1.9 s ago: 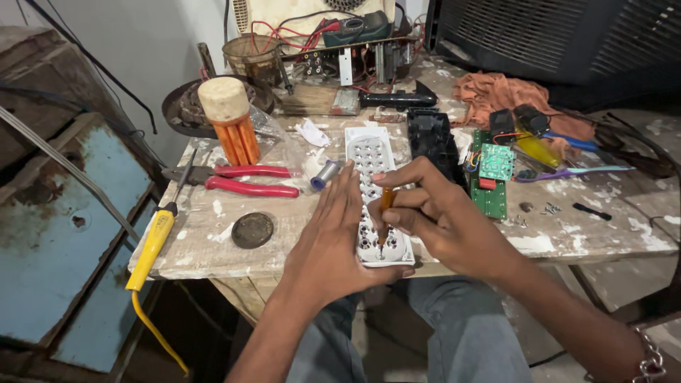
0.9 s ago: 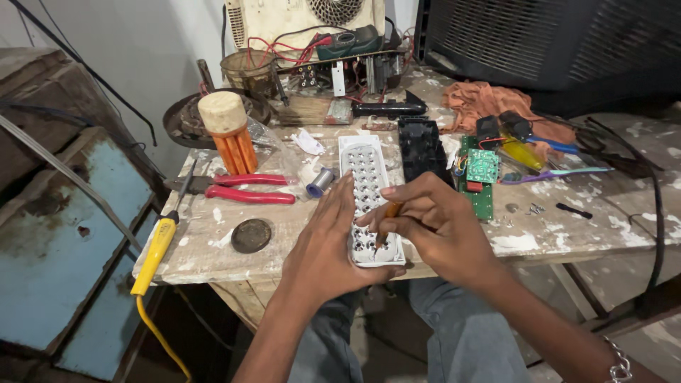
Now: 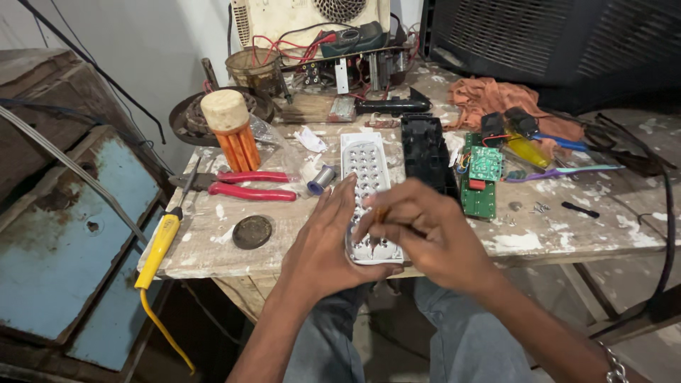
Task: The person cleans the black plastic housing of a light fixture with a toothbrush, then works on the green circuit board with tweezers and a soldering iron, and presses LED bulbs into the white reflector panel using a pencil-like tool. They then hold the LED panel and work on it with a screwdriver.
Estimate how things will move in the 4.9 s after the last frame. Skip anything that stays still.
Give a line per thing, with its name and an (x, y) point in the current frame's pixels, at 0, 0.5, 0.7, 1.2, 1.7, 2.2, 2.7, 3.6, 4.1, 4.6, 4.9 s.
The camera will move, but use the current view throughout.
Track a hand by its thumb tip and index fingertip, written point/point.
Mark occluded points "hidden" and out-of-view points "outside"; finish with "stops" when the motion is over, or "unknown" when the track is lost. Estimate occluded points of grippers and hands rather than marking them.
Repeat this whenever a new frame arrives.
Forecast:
left hand: (391, 270)/(350, 177) (389, 267)/(352, 179) (388, 270)/(346, 180) (390, 269)/(347, 177) (392, 269)/(350, 178) (392, 270)/(348, 178) (396, 270)/(350, 176) (393, 268)/(348, 177) (398, 273)/(342, 177) (394, 280)/(345, 180) (401, 288)/(343, 186)
right hand: (377, 231)/(369, 205) (366, 230)/(364, 191) (369, 222)/(364, 185) (369, 230)/(366, 184) (375, 226)/(366, 185) (369, 223)/(376, 173) (371, 229)/(371, 173) (367, 225)/(367, 174) (370, 234)/(377, 177) (369, 242)/(367, 197) (374, 244)/(382, 200)

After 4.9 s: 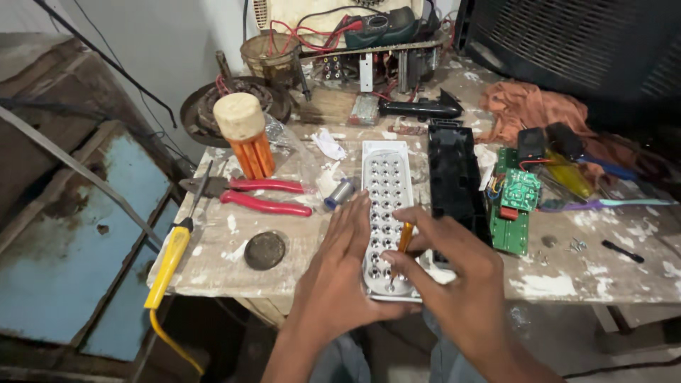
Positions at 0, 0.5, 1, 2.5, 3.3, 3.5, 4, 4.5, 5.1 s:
orange precision screwdriver: (402, 246) (401, 275) (412, 277) (407, 247) (406, 248) (404, 247) (404, 249) (434, 232) (462, 236)
left hand: (414, 304)/(361, 195) (412, 322)/(358, 206) (417, 321)/(362, 203) (412, 297)/(362, 191) (409, 304)/(364, 194) (384, 289)/(378, 229) (369, 292)/(386, 271) (371, 294)/(379, 274) (384, 284)/(387, 265)
right hand: (389, 262)/(401, 216) (399, 292)/(404, 247) (415, 294)/(418, 258) (399, 263)/(410, 213) (406, 255)/(405, 212) (405, 259)/(399, 216) (404, 256)/(398, 225) (437, 229)/(442, 194) (463, 234)/(475, 196)

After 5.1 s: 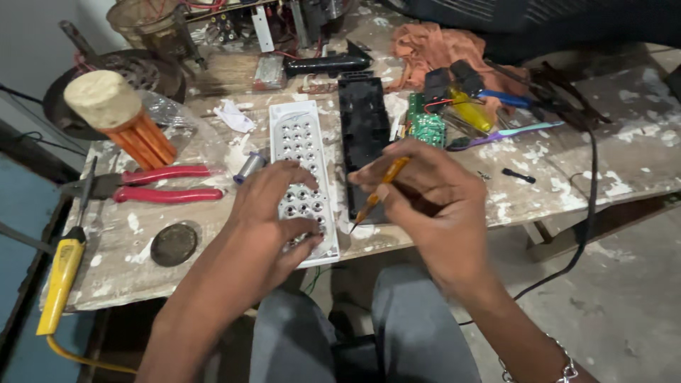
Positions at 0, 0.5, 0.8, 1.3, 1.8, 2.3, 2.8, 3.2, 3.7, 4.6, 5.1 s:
orange precision screwdriver: (381, 189) (581, 133) (566, 144) (518, 140) (363, 154) (333, 163) (337, 142) (336, 129) (332, 121) (336, 124) (330, 118)
left hand: (319, 250)/(320, 231) (473, 211)/(474, 199) (468, 210)/(464, 207) (357, 182)/(356, 168) (294, 186)/(294, 161) (283, 198)/(283, 171) (292, 202)/(293, 172) (296, 204)/(298, 178) (304, 200)/(301, 182) (314, 204)/(299, 188) (306, 201)/(298, 185)
right hand: (382, 187)/(387, 148) (582, 133)/(630, 90) (573, 141)/(612, 105) (532, 127)/(557, 89) (370, 143)/(366, 100) (340, 160)/(332, 120) (345, 132)/(339, 95) (341, 122)/(333, 82) (337, 111)/(331, 72) (339, 118)/(330, 80) (328, 111)/(316, 71)

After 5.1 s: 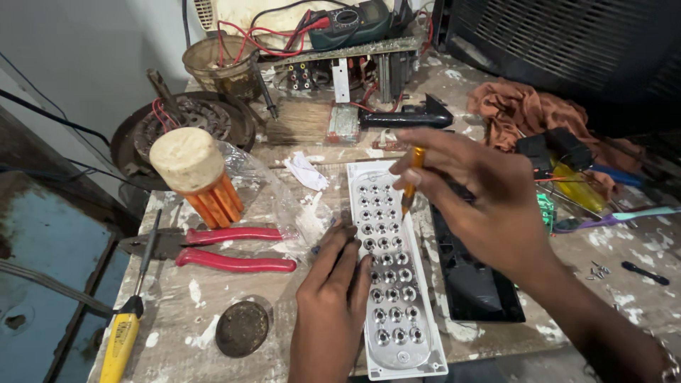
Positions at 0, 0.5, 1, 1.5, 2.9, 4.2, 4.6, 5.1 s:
orange precision screwdriver: (412, 181) (385, 140) (384, 132) (382, 137) (373, 138) (375, 135) (372, 135) (367, 139)
left hand: (365, 260)/(356, 241) (361, 259)/(354, 238) (360, 258)/(355, 240) (360, 258)/(355, 240) (352, 258)/(347, 237) stops
right hand: (408, 172)/(403, 130) (384, 127)/(396, 102) (385, 114)/(402, 100) (383, 122)/(395, 106) (362, 134)/(384, 106) (367, 132)/(378, 103) (367, 129)/(359, 109) (353, 139)/(352, 109)

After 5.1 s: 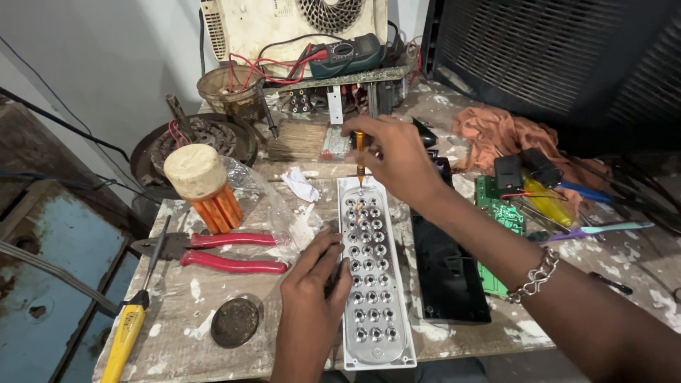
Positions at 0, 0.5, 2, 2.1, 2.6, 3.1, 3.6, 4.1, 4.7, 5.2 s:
orange precision screwdriver: (361, 157) (362, 154) (362, 173) (364, 170) (368, 159) (365, 163) (362, 173) hidden hidden hidden
right hand: (348, 157)/(348, 130) (353, 151)/(359, 123) (351, 154)/(361, 130) (356, 150)/(365, 131) (372, 150)/(382, 151) (370, 145)/(360, 148) (366, 163)/(367, 162) (351, 161)/(341, 160) (344, 161)/(343, 157) (353, 160)/(360, 157)

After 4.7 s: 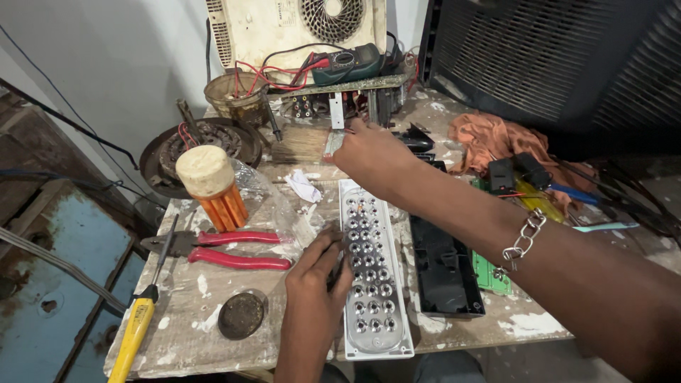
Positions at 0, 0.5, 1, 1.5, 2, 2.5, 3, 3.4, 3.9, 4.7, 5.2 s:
orange precision screwdriver: hidden hidden (348, 167) (359, 181) (349, 181) (347, 185) (346, 186) (360, 155) (393, 98) outside (581, 53)
silver LED reflector panel: (369, 267) (369, 267) (369, 267) (369, 267) (369, 267) (369, 267) (368, 267) (372, 259) (387, 234) (528, 42) hidden
left hand: (346, 262)/(342, 243) (346, 261)/(340, 243) (347, 261)/(343, 243) (346, 261)/(342, 243) (344, 259)/(339, 241) (343, 260)/(339, 241) (344, 259)/(339, 240) (341, 257)/(338, 238) (329, 253)/(330, 232) (317, 229)/(320, 217) (316, 162)/(362, 164)
right hand: (345, 166)/(344, 161) (354, 164)/(359, 161) (366, 165)/(365, 157) (374, 185)/(365, 176) (368, 190)/(364, 177) (369, 190)/(364, 181) (369, 189)/(364, 177) (372, 171)/(373, 161) (394, 130)/(391, 136) outside (468, 77)/(468, 80)

